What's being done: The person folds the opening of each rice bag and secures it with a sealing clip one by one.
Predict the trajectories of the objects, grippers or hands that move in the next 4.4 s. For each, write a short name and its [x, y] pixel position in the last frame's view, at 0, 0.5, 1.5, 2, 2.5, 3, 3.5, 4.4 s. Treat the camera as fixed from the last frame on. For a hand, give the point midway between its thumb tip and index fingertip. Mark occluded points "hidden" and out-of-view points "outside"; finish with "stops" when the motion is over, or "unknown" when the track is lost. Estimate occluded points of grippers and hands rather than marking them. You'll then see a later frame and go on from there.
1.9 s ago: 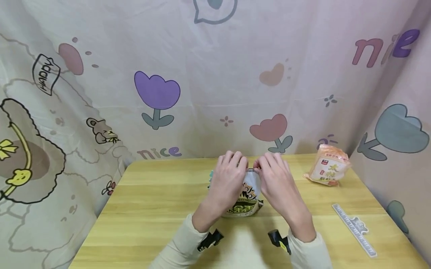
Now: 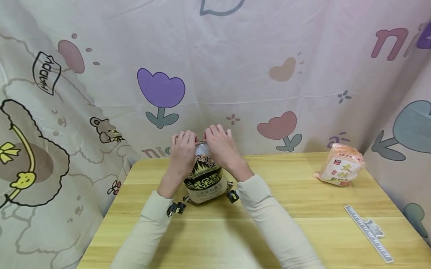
white and black rice bag with teal clip: [203, 173] [194, 165] [192, 165] stops
left hand: [192, 142] [181, 135] [182, 138] [182, 138] [183, 139] [188, 144] [212, 154] [256, 157]
right hand: [204, 143] [192, 137] [190, 138] [194, 140] [200, 142] [210, 146] [237, 153] [290, 164]

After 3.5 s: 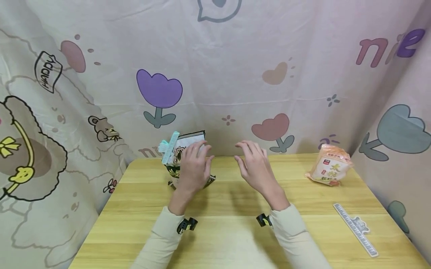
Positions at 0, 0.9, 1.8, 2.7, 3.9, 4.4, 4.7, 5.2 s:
small orange and white rice bag: [330, 165] [330, 165] [330, 165] [331, 165] [330, 166] [330, 167] [328, 167] [316, 169]
left hand: [208, 152] [250, 155] [297, 154] [324, 148] [328, 152] [327, 154] [324, 156] [308, 159]
right hand: [231, 152] [281, 163] [328, 159] [341, 154] [339, 154] [336, 157] [333, 159] [318, 161]

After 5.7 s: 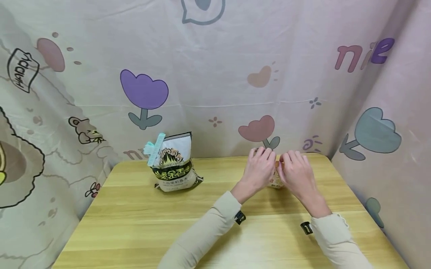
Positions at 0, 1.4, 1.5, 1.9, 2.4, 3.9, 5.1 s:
small orange and white rice bag: [277, 173] [230, 188] [230, 188] [225, 191] [223, 192] [227, 191] [228, 192]
left hand: [270, 161] [223, 178] [222, 179] [217, 180] [214, 179] [226, 179] [225, 179]
right hand: [280, 163] [231, 179] [230, 179] [225, 179] [224, 179] [239, 177] [229, 181]

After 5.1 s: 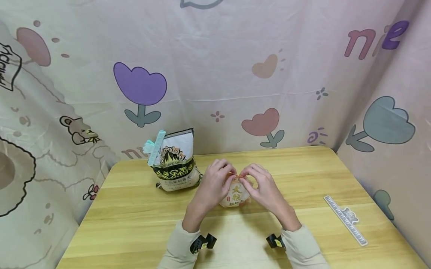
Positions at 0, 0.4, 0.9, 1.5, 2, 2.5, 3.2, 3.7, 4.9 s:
right hand: [236, 180] [239, 181] [247, 182] [239, 182] [243, 182] [244, 182] [240, 183] [245, 185] [231, 179]

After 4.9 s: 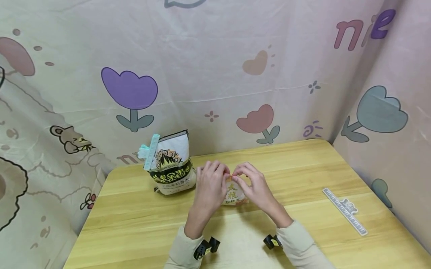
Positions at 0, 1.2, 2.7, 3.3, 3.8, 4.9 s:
right hand: [229, 179] [245, 188] [241, 185] [259, 182] [277, 173] [332, 188]

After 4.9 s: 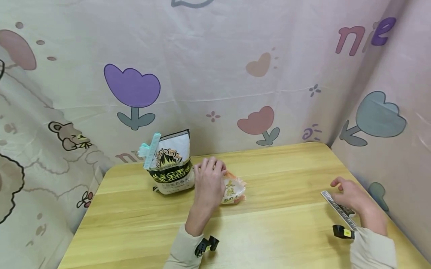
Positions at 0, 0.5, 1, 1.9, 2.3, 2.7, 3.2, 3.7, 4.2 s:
gray and white sealing clip: [342, 213] [343, 213] [343, 213] [341, 211] [337, 208] [331, 202] [321, 192] [316, 185] [309, 180]

